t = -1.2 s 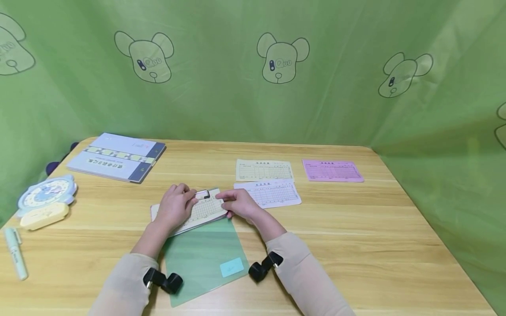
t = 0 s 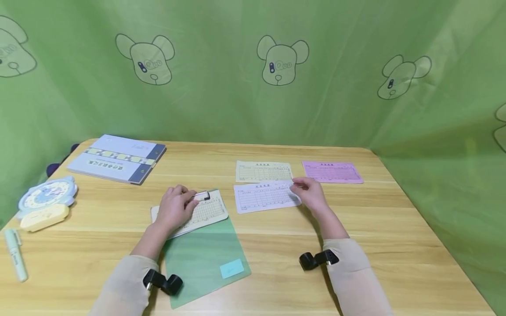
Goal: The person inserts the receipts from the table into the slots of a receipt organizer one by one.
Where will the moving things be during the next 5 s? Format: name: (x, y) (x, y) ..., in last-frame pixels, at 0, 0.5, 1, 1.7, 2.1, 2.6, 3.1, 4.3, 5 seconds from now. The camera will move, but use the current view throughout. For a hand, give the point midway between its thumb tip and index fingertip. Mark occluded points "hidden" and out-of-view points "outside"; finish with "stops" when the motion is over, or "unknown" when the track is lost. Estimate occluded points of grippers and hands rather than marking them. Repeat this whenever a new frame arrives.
white receipt: (267, 196) (267, 196) (267, 197) (267, 198) (268, 197) (265, 196) (265, 196) (256, 192) (228, 218)
right hand: (303, 184) (303, 187) (302, 190) (304, 192) (307, 190) (306, 193) (305, 192) (298, 186) (272, 205)

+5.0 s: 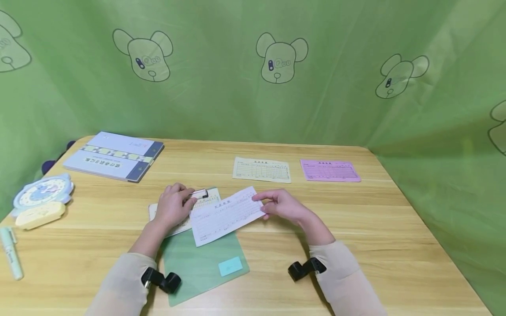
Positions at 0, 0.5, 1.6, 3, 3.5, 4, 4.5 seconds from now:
white receipt: (227, 216) (212, 220) (195, 217) (193, 211) stops
right hand: (270, 203) (254, 205) (235, 209) (231, 203) (231, 202) (231, 201) (259, 176)

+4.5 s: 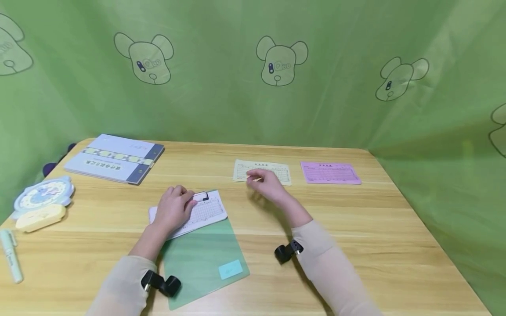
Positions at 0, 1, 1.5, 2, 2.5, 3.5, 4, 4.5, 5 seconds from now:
yellow receipt: (263, 169) (262, 173) (261, 172) (262, 173) (261, 173) (258, 176) (244, 181) (236, 212) (210, 226)
right hand: (259, 178) (296, 168) (296, 172) (295, 173) (294, 174) (294, 176) (286, 180) (277, 197) (254, 207)

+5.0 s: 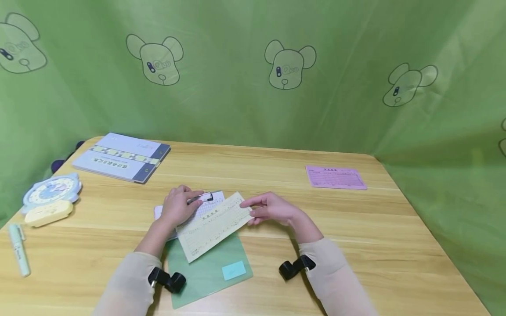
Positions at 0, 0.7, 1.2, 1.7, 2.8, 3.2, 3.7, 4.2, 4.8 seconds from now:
yellow receipt: (215, 226) (201, 222) (200, 221) (199, 219) (197, 215) stops
right hand: (259, 209) (242, 213) (241, 214) (241, 213) (237, 208) (236, 207) (236, 206) (237, 206) (278, 181)

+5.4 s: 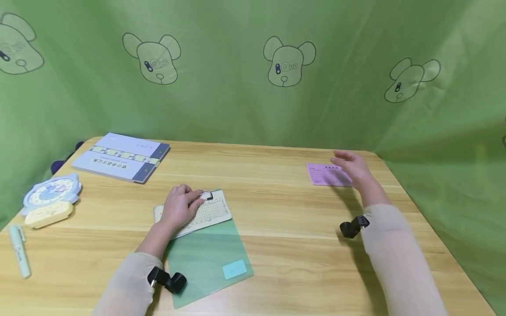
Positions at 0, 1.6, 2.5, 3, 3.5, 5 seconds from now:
pink receipt: (334, 176) hidden (330, 179) (326, 178) (304, 178) (232, 221)

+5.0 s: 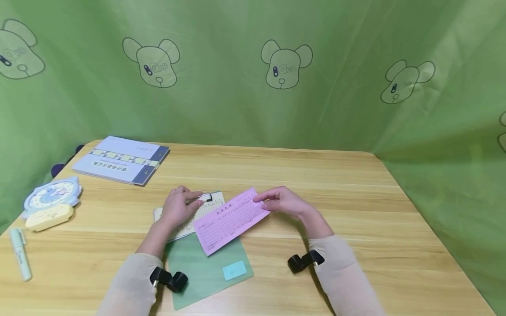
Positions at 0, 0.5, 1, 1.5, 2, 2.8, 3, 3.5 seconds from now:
pink receipt: (232, 221) (208, 225) (199, 224) (199, 225) (199, 223) (197, 219) stops
right hand: (271, 204) (250, 209) (241, 213) (241, 213) (241, 212) (236, 208) stops

